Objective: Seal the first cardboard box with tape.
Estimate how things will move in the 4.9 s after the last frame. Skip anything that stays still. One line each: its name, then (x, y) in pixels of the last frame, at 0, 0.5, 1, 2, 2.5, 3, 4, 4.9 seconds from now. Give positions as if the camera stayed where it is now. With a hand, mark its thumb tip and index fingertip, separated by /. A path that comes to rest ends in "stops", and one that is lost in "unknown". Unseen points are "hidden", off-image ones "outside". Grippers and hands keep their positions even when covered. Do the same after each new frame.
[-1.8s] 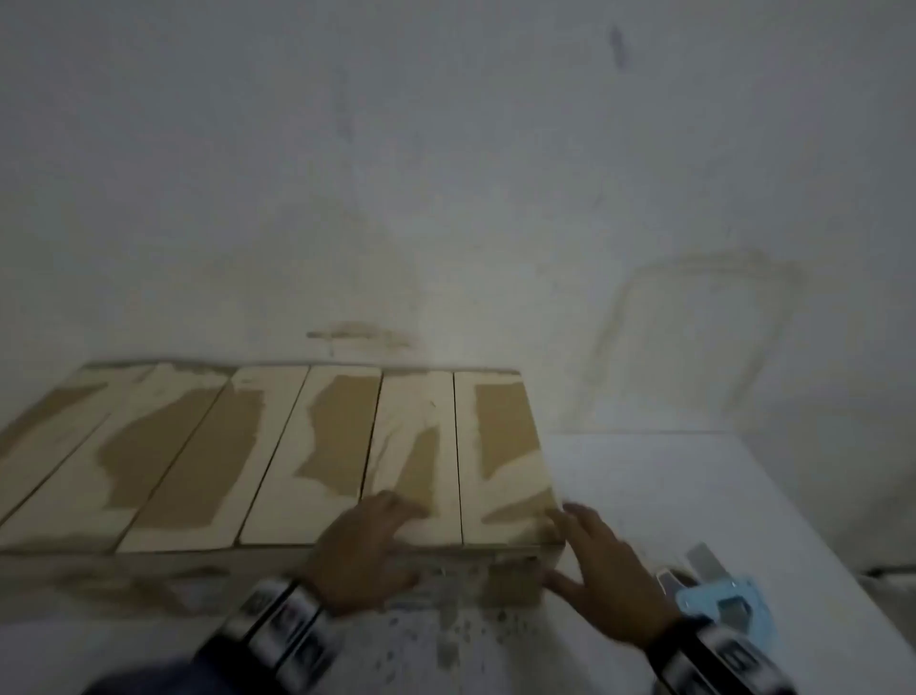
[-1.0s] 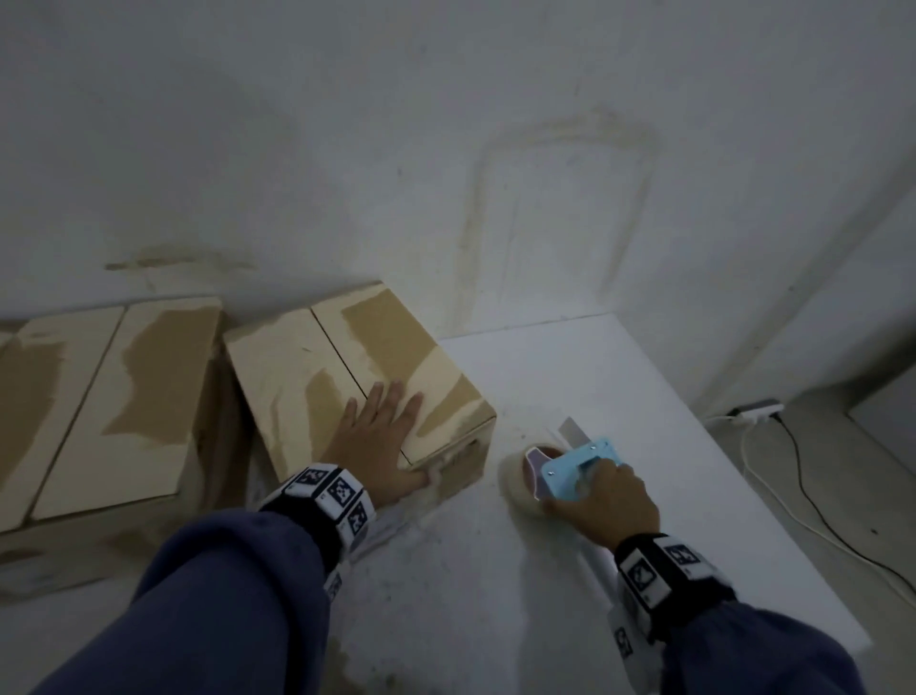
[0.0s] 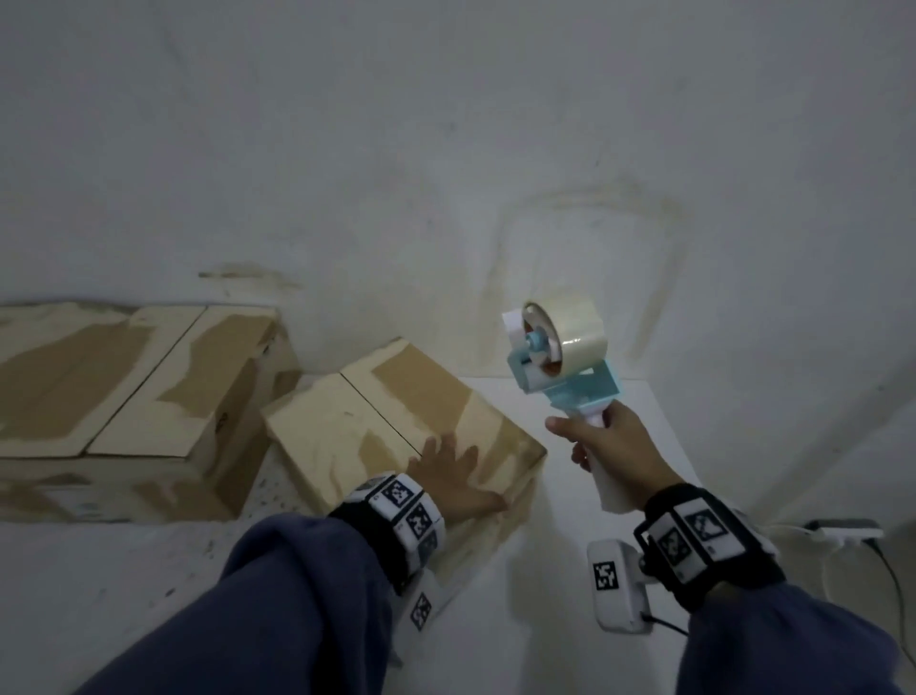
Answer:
cardboard box with torn patches: (401, 444) (428, 476) (428, 476) (428, 476) (428, 476) (428, 476) (396, 456) (364, 421)
blue tape dispenser with tape roll: (565, 365) (436, 322) (397, 325) (373, 346) (368, 345) (356, 346) (428, 420) (475, 452)
left hand: (504, 492)/(467, 442) (391, 317)/(427, 367) (379, 349)/(391, 357) (339, 360)/(337, 356) (340, 373)/(327, 377) (342, 365)/(350, 361) (367, 391)/(351, 353) (429, 489)/(373, 421)
right hand: (550, 419)/(562, 415) (452, 393)/(463, 394) (418, 400)/(426, 399) (402, 418)/(414, 424) (398, 413)/(409, 420) (392, 407)/(398, 411) (445, 484)/(454, 479) (484, 520)/(500, 526)

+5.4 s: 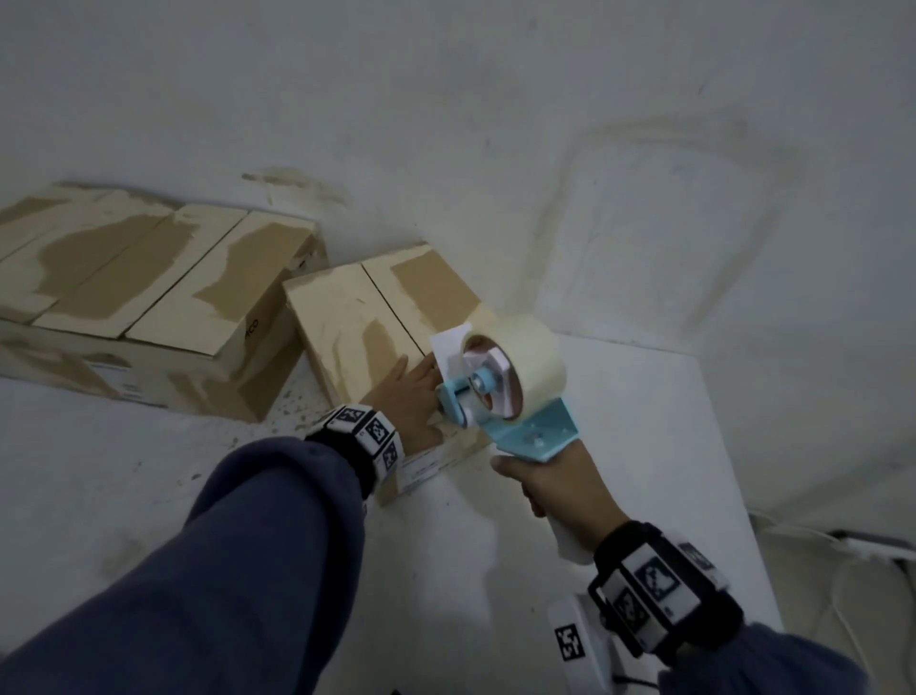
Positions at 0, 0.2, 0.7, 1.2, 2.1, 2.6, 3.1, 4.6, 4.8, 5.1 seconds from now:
cardboard box with torn patches: (398, 351) (398, 351) (398, 351) (405, 340) (452, 382) (454, 368) stops
blue tape dispenser with tape roll: (511, 393) (546, 439) (530, 440) (563, 436) (509, 320) (465, 306) (435, 321) hidden (460, 406) (457, 402)
left hand: (446, 434)/(463, 374) (446, 435)/(469, 377) (467, 404)/(456, 354) (484, 403)/(456, 353) (416, 429)/(444, 380) (386, 310)/(407, 328) (367, 328)/(370, 315) (327, 343)/(327, 346) (315, 352)/(309, 365) (375, 374)/(356, 330)
right hand: (503, 468)/(515, 465) (532, 513)/(547, 508) (523, 512)/(534, 506) (555, 509)/(568, 503) (498, 404)/(513, 402) (455, 390)/(467, 376) (430, 401)/(439, 386) unknown

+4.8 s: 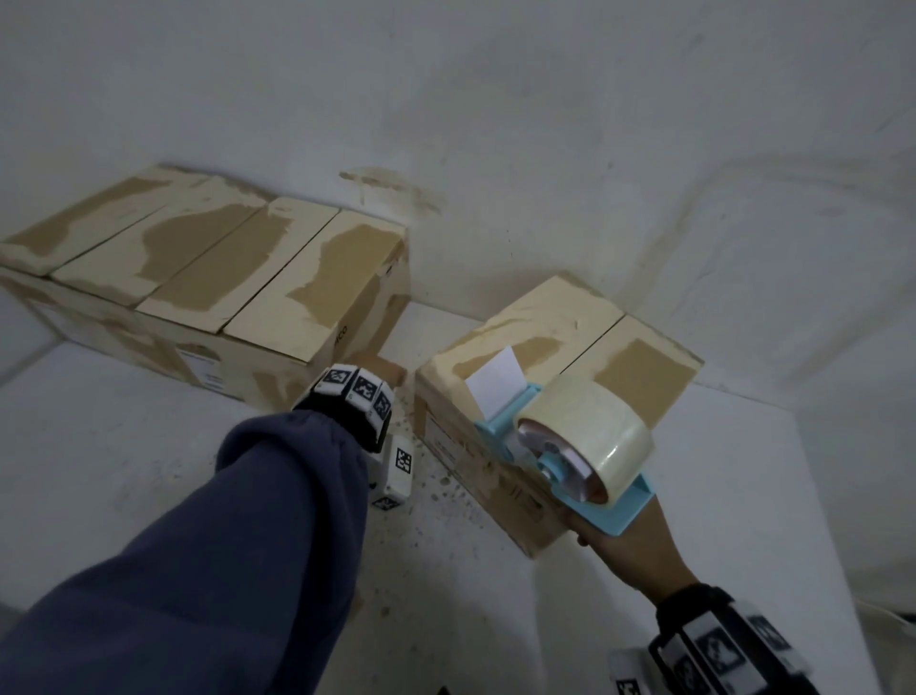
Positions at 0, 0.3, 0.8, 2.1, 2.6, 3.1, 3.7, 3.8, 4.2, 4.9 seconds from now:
cardboard box with torn patches: (551, 398) (551, 398) (558, 404) (578, 414) (575, 411) (577, 420) (534, 458) (538, 458) (560, 414) (560, 414)
blue tape dispenser with tape roll: (572, 456) (566, 450) (643, 512) (663, 554) (657, 558) (719, 515) (759, 400) (758, 388) (755, 379) (754, 398)
left hand: (404, 368)/(393, 379) (470, 402)/(450, 351) (509, 426)/(450, 351) (569, 490)/(554, 430) (560, 492)/(550, 436) (566, 514)/(539, 434) (461, 473)/(462, 429) (556, 398)/(527, 397) (678, 314)/(675, 371) (645, 325)/(649, 332)
right hand: (562, 527)/(574, 505) (554, 521)/(573, 504) (651, 607)/(664, 589) (685, 638)/(702, 630) (662, 634)/(682, 628) (691, 602)/(722, 607) (700, 476)/(724, 486) (693, 470)/(714, 477) (697, 453)/(718, 459) (683, 460)/(699, 460)

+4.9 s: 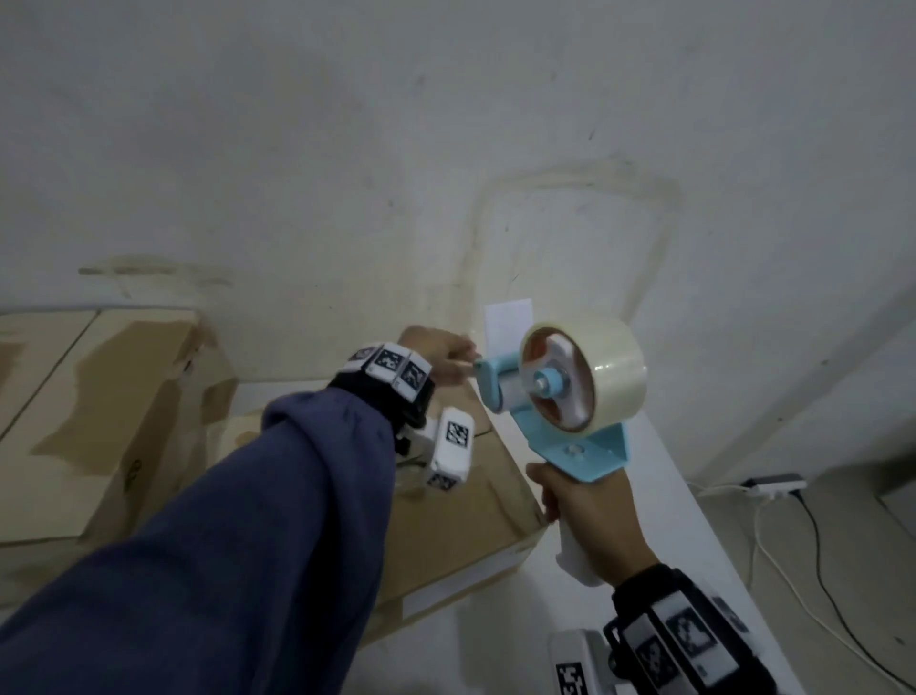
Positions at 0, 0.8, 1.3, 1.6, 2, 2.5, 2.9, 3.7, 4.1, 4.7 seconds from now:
blue tape dispenser with tape roll: (568, 398) (563, 474) (556, 475) (533, 429) (564, 444) (587, 476) (566, 445) (599, 513) (598, 513) (590, 509)
left hand: (468, 350)/(472, 357) (456, 348)/(445, 349) (444, 349)/(439, 345) (459, 376)/(430, 345) (458, 386)/(433, 342) (495, 481)/(478, 394) (512, 477)/(501, 412) (511, 456)/(503, 414) (521, 472)/(501, 413) (517, 465)/(505, 414)
right hand: (532, 478)/(543, 474) (524, 522)/(537, 531) (513, 517)/(536, 517) (511, 488)/(525, 480) (551, 520)/(562, 509) (569, 560)/(578, 551) (566, 532)/(579, 531) (593, 604)/(609, 606) (592, 601)/(609, 605) (570, 605)/(584, 595)

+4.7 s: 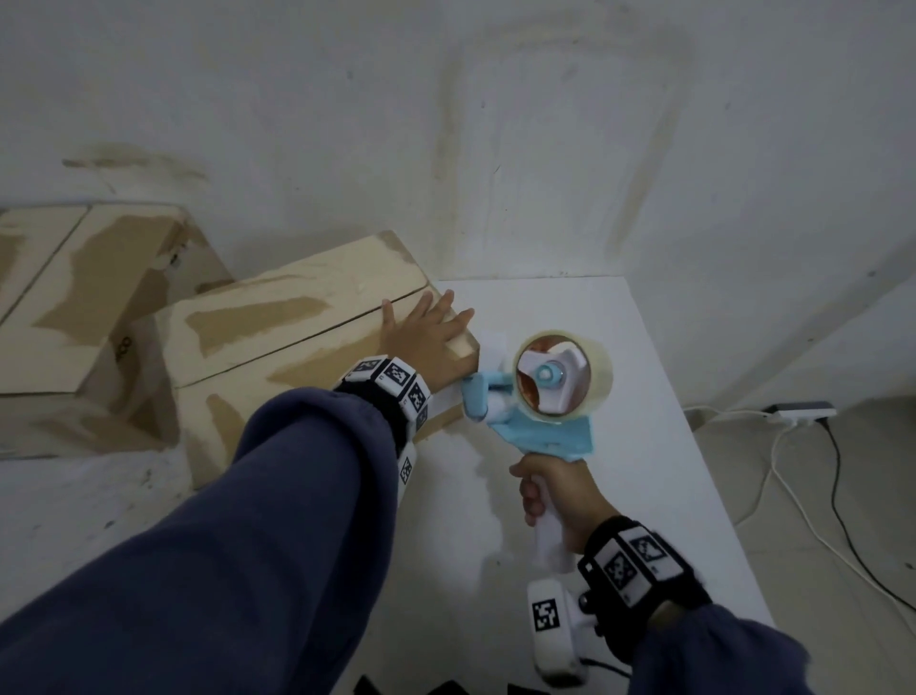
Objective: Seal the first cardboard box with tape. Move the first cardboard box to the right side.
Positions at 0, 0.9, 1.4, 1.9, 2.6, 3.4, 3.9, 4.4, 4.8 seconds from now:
cardboard box with torn patches: (312, 351) (359, 336) (362, 330) (356, 333) (357, 343) (382, 352) stops
blue tape dispenser with tape roll: (547, 398) (464, 524) (472, 519) stops
left hand: (477, 355)/(472, 307) (507, 376)/(499, 329) (507, 386)/(487, 319) (366, 346)/(352, 314) (245, 384)/(207, 348) (252, 371)/(250, 301) (266, 276)/(267, 267) (266, 247)/(259, 252) (267, 249)/(284, 252)
right hand: (516, 481)/(529, 472) (521, 519)/(501, 484) (521, 495)/(495, 466) (493, 362)/(487, 341) (475, 363)/(499, 335) (498, 353)/(485, 342) (492, 280)/(481, 271) (488, 255)/(475, 247) (481, 257)/(464, 256)

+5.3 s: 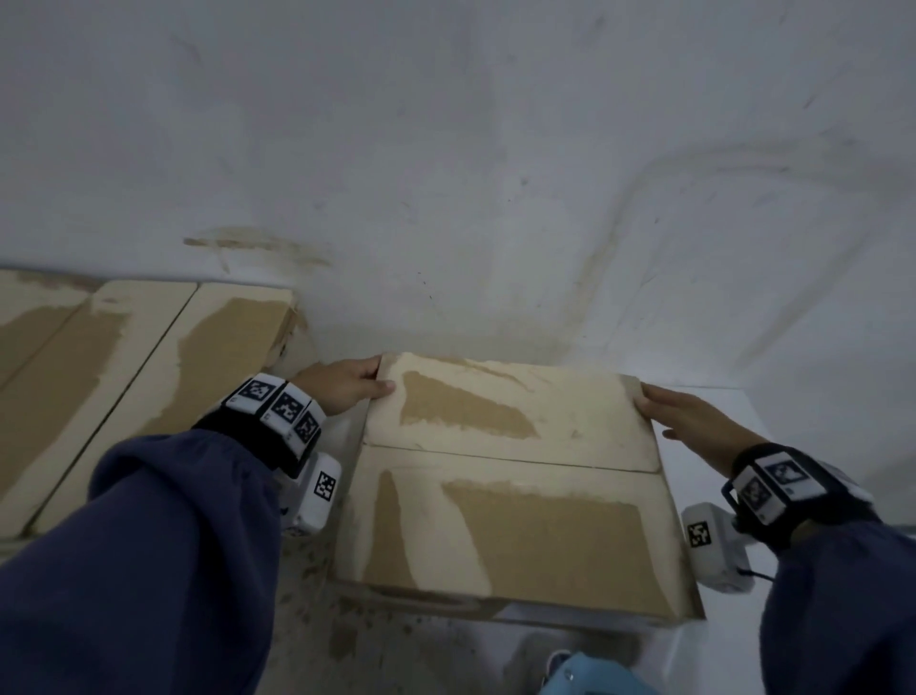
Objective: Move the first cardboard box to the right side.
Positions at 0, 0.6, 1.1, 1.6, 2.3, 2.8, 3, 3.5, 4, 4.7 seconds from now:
cardboard box with torn patches: (512, 484) (511, 480) (509, 495) (487, 429) (490, 443) (490, 443) (490, 443) (490, 443) (490, 443) (506, 463)
left hand: (392, 382)/(398, 365) (400, 385)/(393, 373) (394, 478)/(377, 425) (381, 405)/(378, 379) (355, 494)/(344, 456) (324, 496)/(337, 487) (320, 492)/(310, 510) (322, 495)/(338, 498) (346, 473)/(341, 459) (346, 479)/(350, 459)
right hand: (632, 394)/(618, 382) (636, 403)/(626, 423) (652, 514)/(633, 476) (625, 416)/(594, 418) (624, 525)/(638, 471) (659, 545)/(633, 502) (653, 523)/(649, 514) (657, 538)/(645, 529) (655, 503)/(634, 514) (671, 517)/(670, 547)

